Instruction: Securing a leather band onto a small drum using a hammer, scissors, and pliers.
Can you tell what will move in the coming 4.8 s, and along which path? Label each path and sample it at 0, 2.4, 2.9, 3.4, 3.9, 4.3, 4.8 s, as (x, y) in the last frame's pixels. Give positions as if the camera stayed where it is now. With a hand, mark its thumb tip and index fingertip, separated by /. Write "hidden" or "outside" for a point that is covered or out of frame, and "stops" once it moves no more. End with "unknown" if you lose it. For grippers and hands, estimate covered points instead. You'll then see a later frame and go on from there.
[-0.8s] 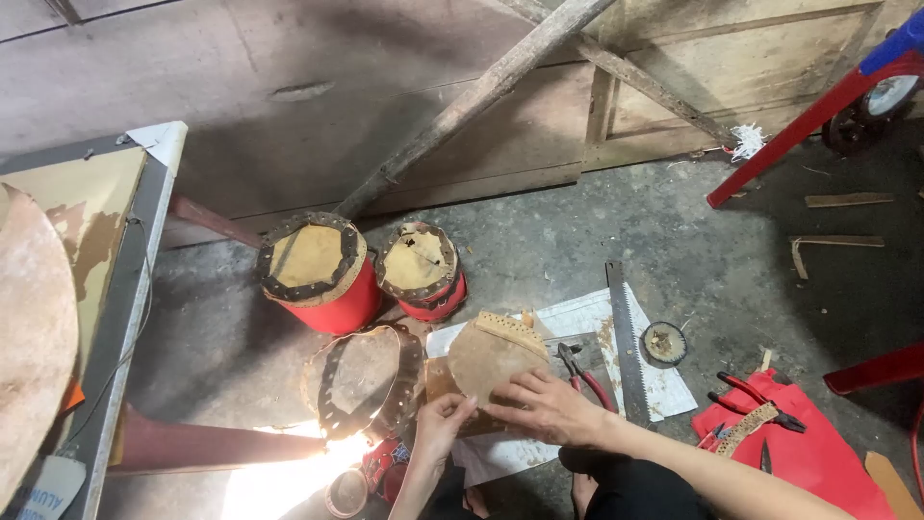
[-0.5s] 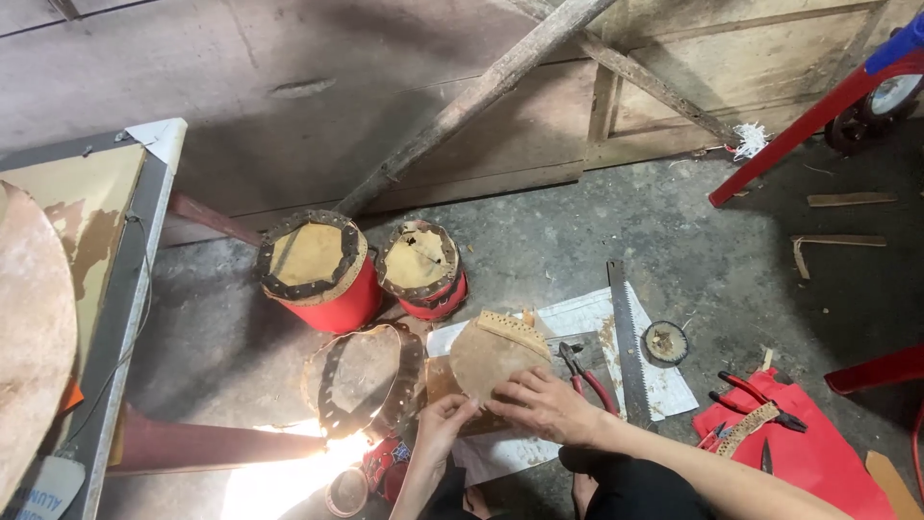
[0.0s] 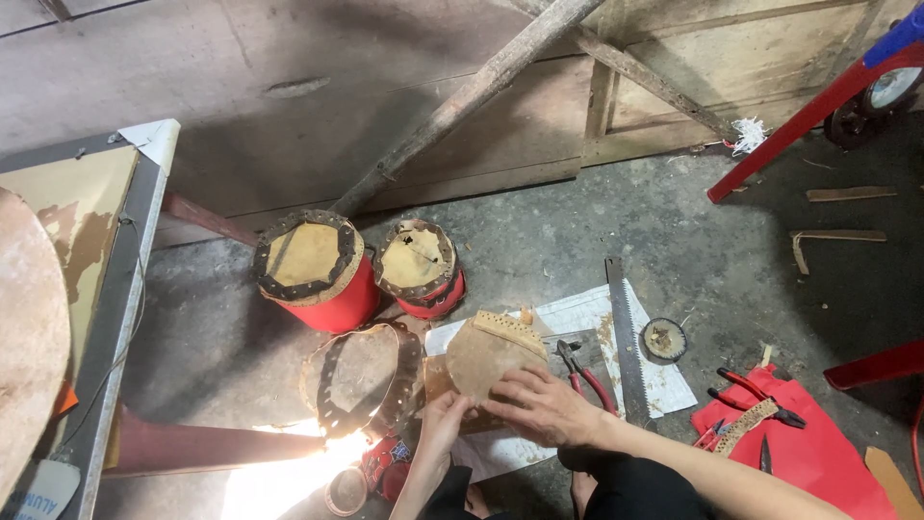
small wooden drum with hide top: (492, 360) (477, 366) (477, 366) (483, 371) (503, 388) stops
right hand: (508, 420)/(483, 400) (644, 313)/(643, 305) (653, 314)/(654, 315) (623, 295)/(621, 289) (506, 456)/(495, 455) (464, 400)/(456, 394) (470, 404)/(457, 400)

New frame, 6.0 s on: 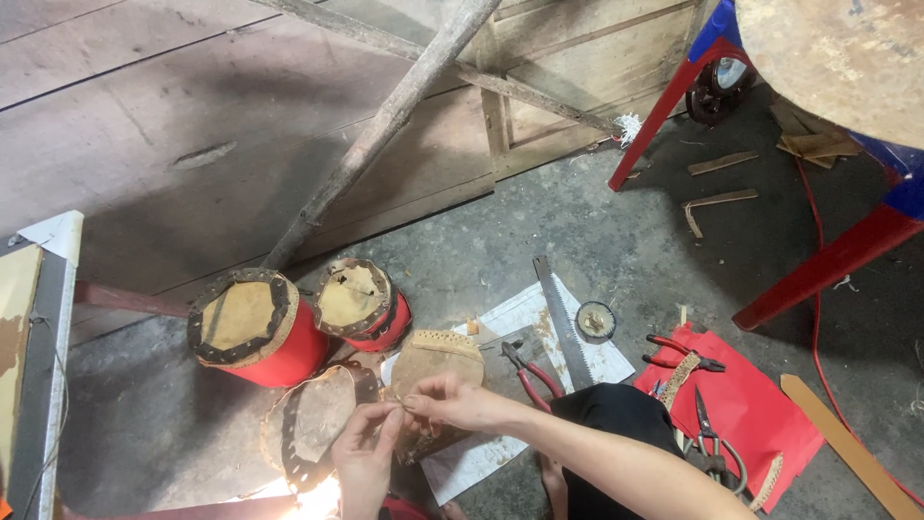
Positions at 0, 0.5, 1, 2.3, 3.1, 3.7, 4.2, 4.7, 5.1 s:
left hand: (401, 419)/(397, 409) (396, 416)/(393, 407) (395, 416)/(389, 399) (397, 414)/(392, 404) (380, 409)/(374, 402) (396, 408)/(391, 404) (404, 408)/(400, 403) stops
right hand: (408, 407)/(406, 420) (408, 416)/(403, 418) (413, 401)/(397, 385) (406, 407)/(406, 399) (418, 427)/(397, 394) (431, 427)/(409, 397) (427, 426)/(410, 396) (425, 423)/(412, 401) (423, 425)/(414, 404)

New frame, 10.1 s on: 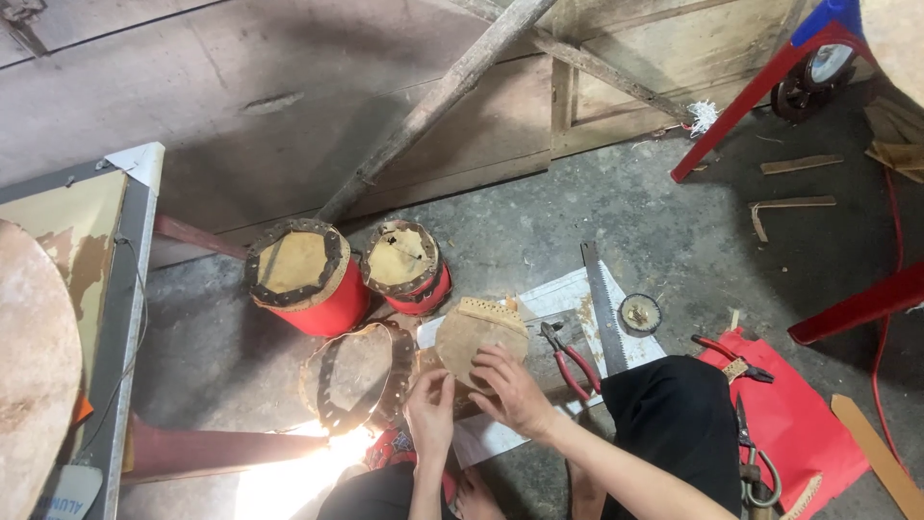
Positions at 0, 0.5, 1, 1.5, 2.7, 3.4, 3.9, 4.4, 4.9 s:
claw hammer: (755, 482) (755, 482) (755, 482) (755, 482) (755, 482) (755, 482) (755, 482) (716, 468) (718, 471)
left hand: (452, 382)/(450, 375) (446, 379)/(444, 374) (451, 383)/(450, 377) (466, 387)/(465, 380) (474, 391)/(472, 384) (471, 392)/(471, 384) (466, 391)/(465, 381) (456, 392)/(455, 382) (456, 392)/(454, 383)
right hand: (470, 397)/(472, 371) (480, 394)/(470, 372) (478, 391)/(473, 374) (479, 390)/(476, 375) (478, 396)/(474, 377) (527, 338)/(521, 334) (740, 359)/(732, 353) (716, 466)/(728, 461) (715, 498)/(728, 493)

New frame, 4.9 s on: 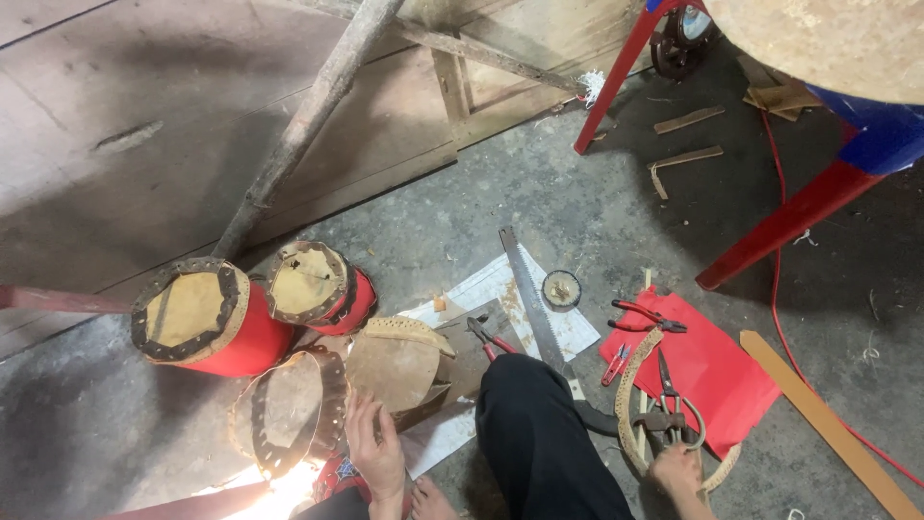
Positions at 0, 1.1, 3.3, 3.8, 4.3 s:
small wooden drum with hide top: (394, 367) (395, 364) (392, 381) (387, 381) (382, 382)
claw hammer: (666, 429) (738, 301) (731, 403) stops
long braided leather band: (625, 397) (625, 397) hidden outside outside
right hand: (667, 455)/(678, 447) (723, 320)/(726, 300) unknown

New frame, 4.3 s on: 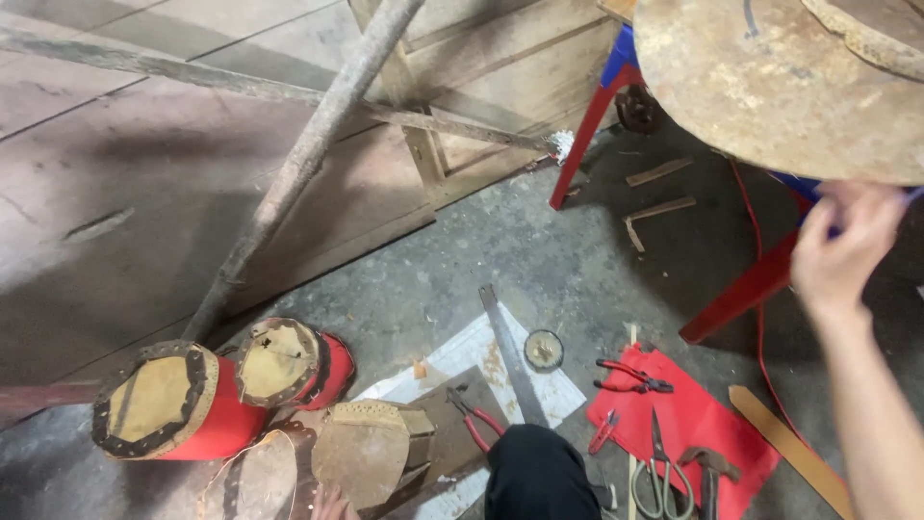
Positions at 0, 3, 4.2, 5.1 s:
claw hammer: (709, 472) (702, 474) outside outside
left hand: (354, 489)/(349, 488) (348, 515)/(343, 507) (361, 514)/(342, 501) (360, 512)/(348, 504)
right hand: (829, 206)/(832, 197) (698, 515)/outside outside outside/(370, 517)

